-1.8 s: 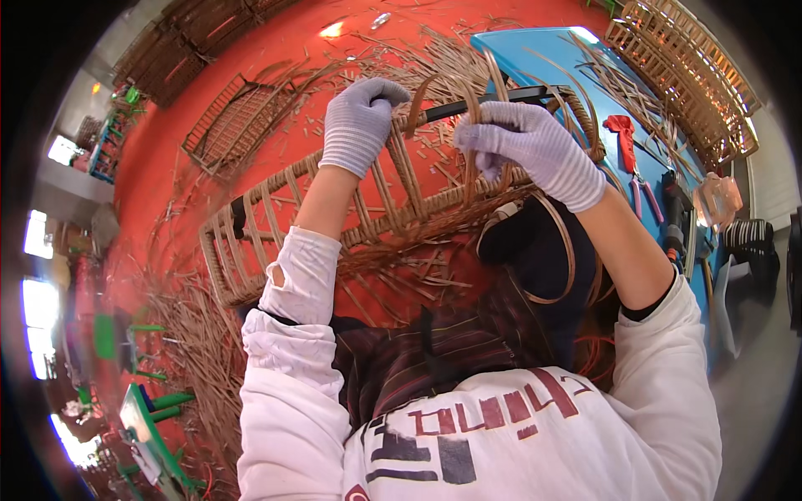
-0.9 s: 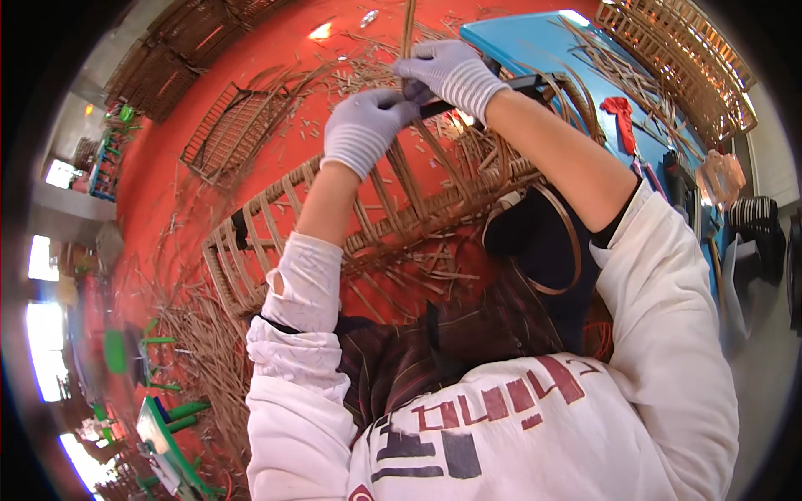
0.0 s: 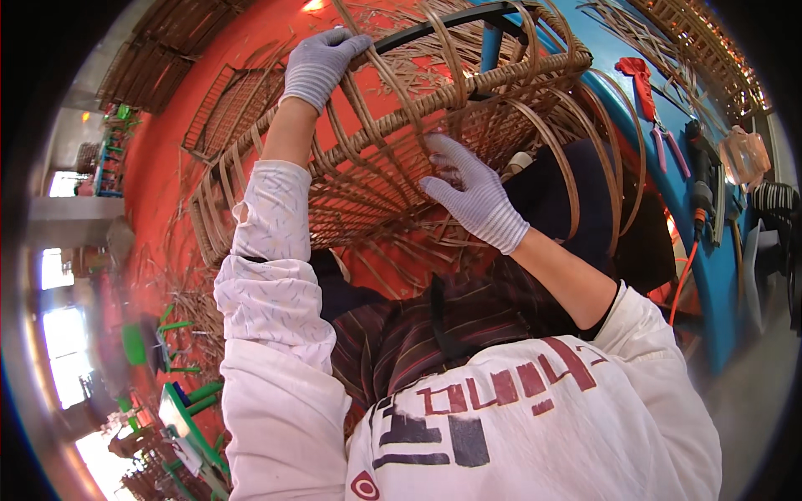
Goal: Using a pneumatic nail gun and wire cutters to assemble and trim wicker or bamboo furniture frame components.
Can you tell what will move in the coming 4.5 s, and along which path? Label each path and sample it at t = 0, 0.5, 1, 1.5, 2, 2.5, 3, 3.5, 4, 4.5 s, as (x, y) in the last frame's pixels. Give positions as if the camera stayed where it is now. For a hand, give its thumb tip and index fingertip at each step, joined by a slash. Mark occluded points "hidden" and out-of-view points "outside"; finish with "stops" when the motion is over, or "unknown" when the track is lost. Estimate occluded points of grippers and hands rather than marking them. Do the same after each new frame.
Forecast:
woven wicker furniture frame: (388, 144) (384, 149) (383, 149) (383, 149) (390, 147) (394, 147) (380, 128) (384, 129) (394, 119) (377, 126)
left hand: (368, 43)/(360, 48) (368, 40)/(359, 44) (372, 38)/(357, 42) (367, 38)/(364, 51) (370, 38)/(362, 45) (367, 38)/(359, 41) (354, 29)/(357, 42) (354, 23)/(354, 37) (367, 7)/(367, 18) (356, 8)/(357, 18)
right hand: (429, 181)/(435, 141) (444, 161)/(444, 132) (442, 188)/(441, 165) (442, 194)/(437, 173) (475, 175)/(470, 155) (471, 172)/(468, 155) (474, 182)/(472, 164) (461, 189)/(455, 173) (487, 181)/(485, 180) (467, 186)/(467, 177)

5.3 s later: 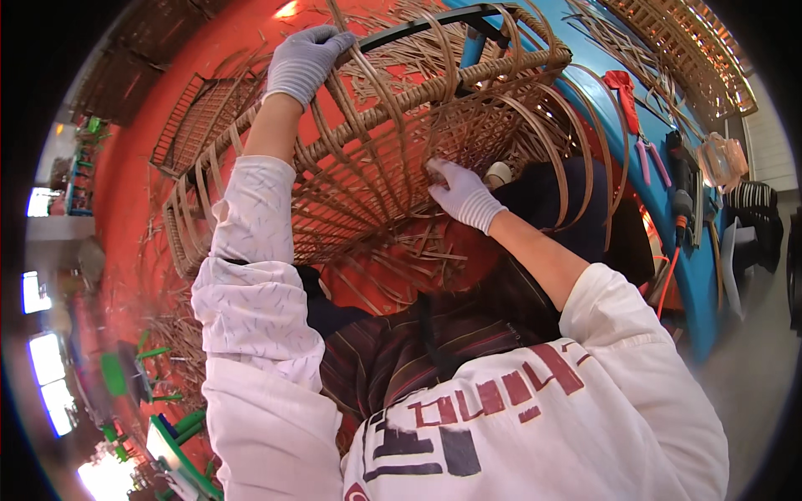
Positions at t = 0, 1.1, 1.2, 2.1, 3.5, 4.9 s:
woven wicker furniture frame: (370, 144) (380, 171) (381, 172) (374, 182) (373, 192) (376, 189)
left hand: (355, 38)/(348, 41) (373, 61)/(360, 65) (375, 62)/(361, 67) (382, 66)/(373, 72) (368, 80)/(370, 76) (377, 82)/(380, 76)
right hand: (435, 183)/(432, 166) (478, 163)/(482, 140) (472, 161)/(478, 140) (488, 205)/(472, 202) (365, 64)/(382, 68) (351, 60)/(375, 62)

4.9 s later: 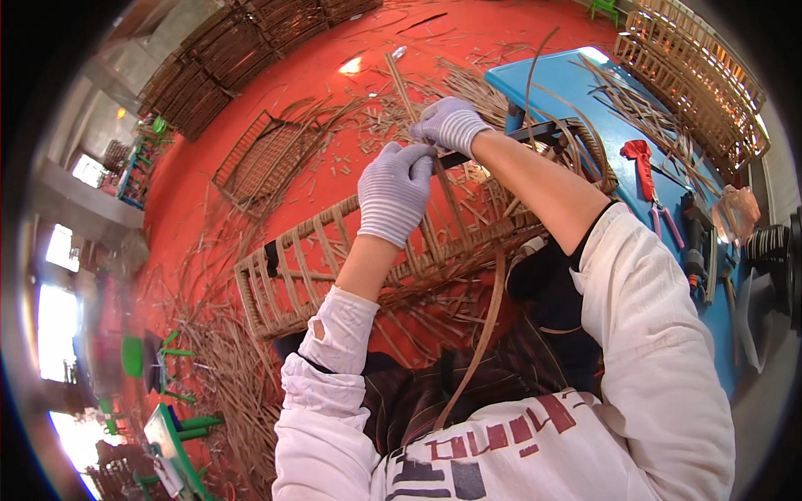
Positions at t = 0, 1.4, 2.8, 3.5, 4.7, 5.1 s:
left hand: (428, 158)/(430, 153) (446, 166)/(431, 167) (449, 166)/(437, 148) (449, 166)/(444, 178) (450, 171)/(438, 164) (458, 167)/(450, 151)
right hand: (408, 134)/(428, 137) (487, 188)/(456, 180) (421, 141)/(442, 143) (465, 195)/(443, 185) (432, 126)/(444, 130) (440, 142)/(454, 141)

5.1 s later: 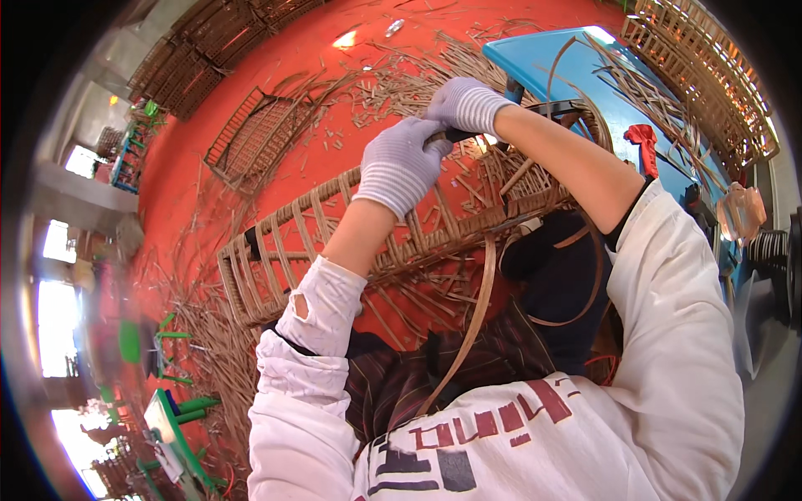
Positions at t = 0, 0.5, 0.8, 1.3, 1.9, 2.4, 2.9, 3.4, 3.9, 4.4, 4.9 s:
woven wicker furniture frame: (411, 229) (410, 230) (411, 231) (405, 228) (406, 227) (446, 215) (482, 209) (447, 217) (421, 226) stops
gray pneumatic nail gun: (703, 222) (703, 222) (703, 222) (703, 222) (703, 222) (703, 222) (699, 229) (730, 224) (678, 179) (524, 153) (519, 151)
left hand: (448, 144)/(440, 127) (446, 136)/(444, 143) (445, 140)/(445, 143) (429, 127)/(433, 124) (429, 129)/(432, 123) (435, 132)/(424, 138) (429, 119)/(423, 129) (462, 127)/(455, 132) (467, 126)/(449, 137) (473, 118)/(449, 130) (474, 119)/(448, 128)
right hand: (431, 116)/(447, 115) (470, 153)/(444, 140) (470, 157)/(459, 151) (446, 126)/(447, 115) (439, 121)/(444, 113) (480, 69)/(479, 64) (706, 231)/(709, 237) (721, 241)/(736, 224) (684, 220)/(684, 223) (528, 182)/(544, 189) (523, 175)/(539, 182)

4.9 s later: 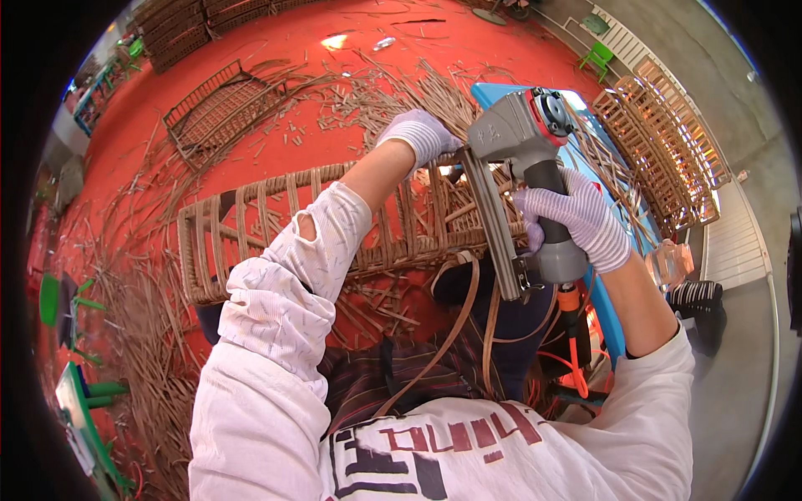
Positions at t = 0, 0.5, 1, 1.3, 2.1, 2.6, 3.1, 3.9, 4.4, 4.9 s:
woven wicker furniture frame: (382, 229) (381, 231) (384, 230) (384, 231) (395, 229) (409, 223) (393, 225) stops
gray pneumatic nail gun: (523, 175) (518, 172) (513, 172) (514, 173) (632, 212) (650, 272) (643, 281) stops
pink-handled wire cutters: (607, 255) (607, 255) (607, 255) (607, 255) (607, 255) (607, 255) (602, 252) (512, 153) (489, 152) (483, 147)
left hand: (462, 145)/(433, 148) (458, 146)/(433, 145) (463, 146)/(432, 152) (468, 144)/(434, 145) (440, 142)/(429, 148) (424, 129)/(407, 139) (432, 124)/(418, 133) (446, 126)/(436, 128) stops
right hand: (521, 194)/(527, 204) (521, 188)/(528, 205) (520, 190)/(532, 209) (525, 190)/(536, 207) (543, 202)/(544, 220) (626, 281)/(635, 283) (586, 259)/(603, 249) (519, 177)/(509, 140) (498, 170)/(488, 138) (496, 163)/(481, 127)

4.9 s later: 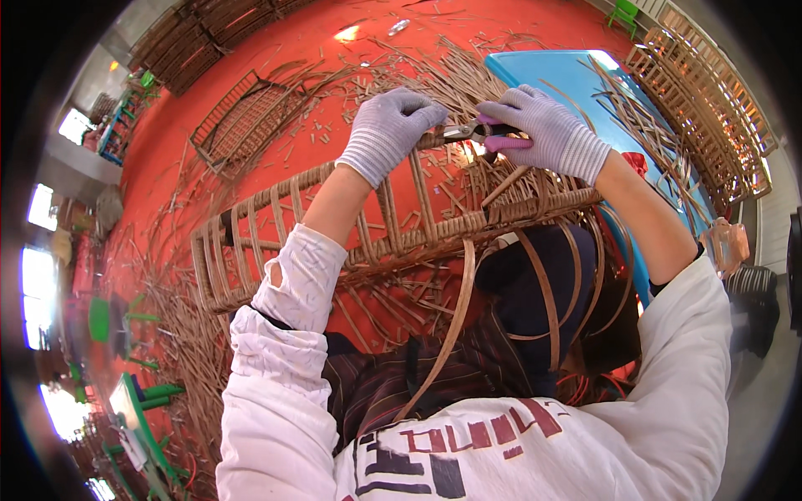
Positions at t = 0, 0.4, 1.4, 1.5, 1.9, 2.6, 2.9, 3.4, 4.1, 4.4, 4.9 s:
woven wicker furniture frame: (397, 225) (398, 225) (397, 247) (397, 244) (402, 237) (407, 223) (401, 241) (365, 247) (404, 263) (401, 271) (399, 272)
pink-handled wire cutters: (482, 132) (512, 107) (662, 234) stops
left hand: (444, 110)/(435, 115) (430, 103)/(428, 113) (425, 117)/(420, 138) (430, 122)/(417, 137) (434, 131)/(421, 143) (449, 136)/(423, 142) (465, 144)/(426, 140) (427, 145)/(393, 138) (470, 196)/(449, 181) (469, 201)/(445, 186) (471, 212)/(443, 187)
right hand: (511, 144)/(484, 105) (522, 124)/(515, 84) (464, 192)/(458, 181) (459, 151)/(459, 147) (445, 126)/(452, 129) (427, 102)/(435, 108) (429, 95)/(438, 105) (388, 46)/(391, 62) (451, 166)/(453, 156) (455, 174)/(463, 164) (449, 158)/(461, 153)

